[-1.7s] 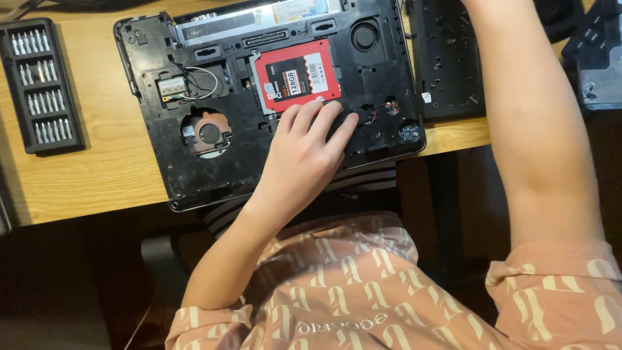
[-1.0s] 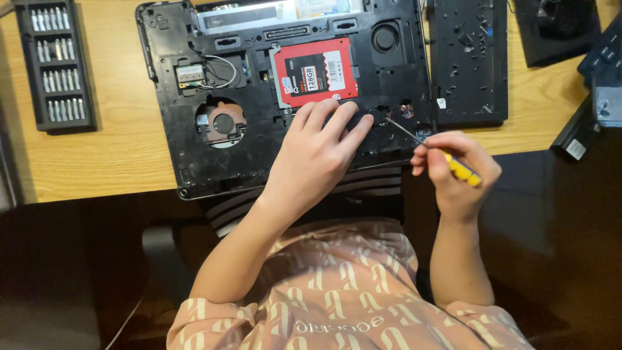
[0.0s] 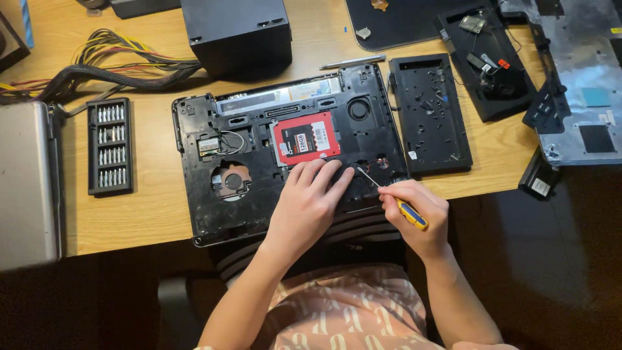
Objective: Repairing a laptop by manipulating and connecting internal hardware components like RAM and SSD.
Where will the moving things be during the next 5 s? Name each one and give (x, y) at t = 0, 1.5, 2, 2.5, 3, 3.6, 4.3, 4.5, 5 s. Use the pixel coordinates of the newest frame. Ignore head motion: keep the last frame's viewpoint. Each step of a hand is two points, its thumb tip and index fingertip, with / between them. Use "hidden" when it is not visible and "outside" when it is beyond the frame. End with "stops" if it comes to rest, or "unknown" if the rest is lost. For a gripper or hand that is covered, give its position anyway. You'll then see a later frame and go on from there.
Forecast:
yellow and blue screwdriver: (400, 205) (400, 216) (392, 219) (405, 214) (418, 209) (410, 211) (413, 210) (408, 210) (416, 212)
left hand: (334, 195)/(346, 168) (270, 204)/(281, 182) (272, 202)/(282, 183) (341, 214)/(350, 184) (355, 204)/(354, 180) (362, 191)/(355, 184) (351, 191)/(348, 183) (351, 191)/(350, 178) (349, 190)/(354, 171)
right hand: (387, 196)/(384, 188) (386, 203)/(385, 198) (378, 205)/(378, 199) (391, 198)/(388, 193) (403, 191)/(398, 187) (394, 195)/(389, 191) (396, 193)/(391, 190) (393, 194)/(389, 190) (400, 192)/(396, 188)

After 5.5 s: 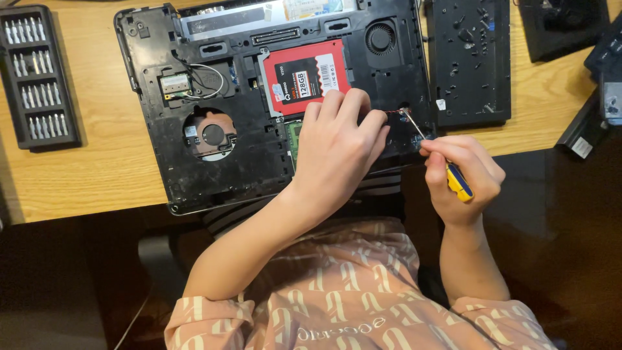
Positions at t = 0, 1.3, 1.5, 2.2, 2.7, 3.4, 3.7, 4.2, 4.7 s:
yellow and blue screwdriver: (451, 172) (447, 175) (452, 174) (420, 169) (417, 159) (422, 161) (419, 174) (420, 171) (421, 157)
left hand: (385, 132)/(381, 114) (380, 119)/(386, 106) (368, 130)/(378, 114) (368, 128)/(373, 112) (369, 140)/(368, 125) (379, 138)/(376, 113) (380, 138)/(375, 113) (381, 140)/(377, 114) (371, 149)/(378, 115)
right hand: (435, 147)/(430, 140) (432, 150)/(429, 145) (437, 149)/(434, 150) (408, 151)/(393, 127) (411, 148)/(390, 115) (419, 137)/(402, 114) (412, 151)/(396, 124) (414, 152)/(397, 120) (413, 148)/(402, 112)

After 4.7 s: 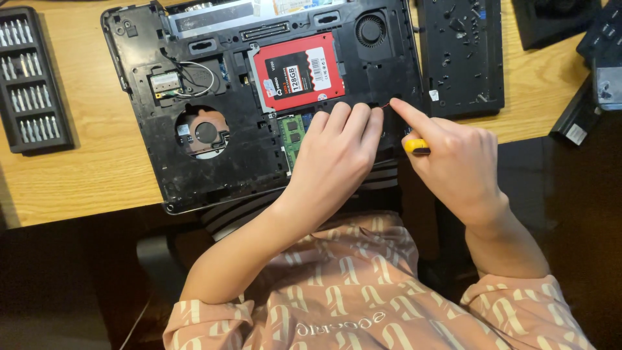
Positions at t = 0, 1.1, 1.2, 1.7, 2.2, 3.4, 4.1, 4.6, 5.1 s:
yellow and blue screwdriver: (416, 146) (429, 149) (423, 147) (414, 147) (420, 144) (417, 144) (416, 142) (421, 147) (417, 152)
left hand: (364, 139)/(370, 103) (374, 141)/(374, 112) (376, 142)/(374, 110) (353, 147)/(354, 124) (365, 146)/(364, 116) (369, 158)/(365, 119) (359, 154)/(357, 123) (380, 148)/(374, 102) (377, 156)/(363, 114)
right hand: (408, 136)/(395, 100) (421, 126)/(406, 107) (417, 132)/(399, 107) (411, 134)/(396, 106) (415, 128)/(398, 105) (413, 127)/(393, 104) (413, 127)/(394, 106) (407, 127)/(396, 106) (412, 138)/(389, 108)

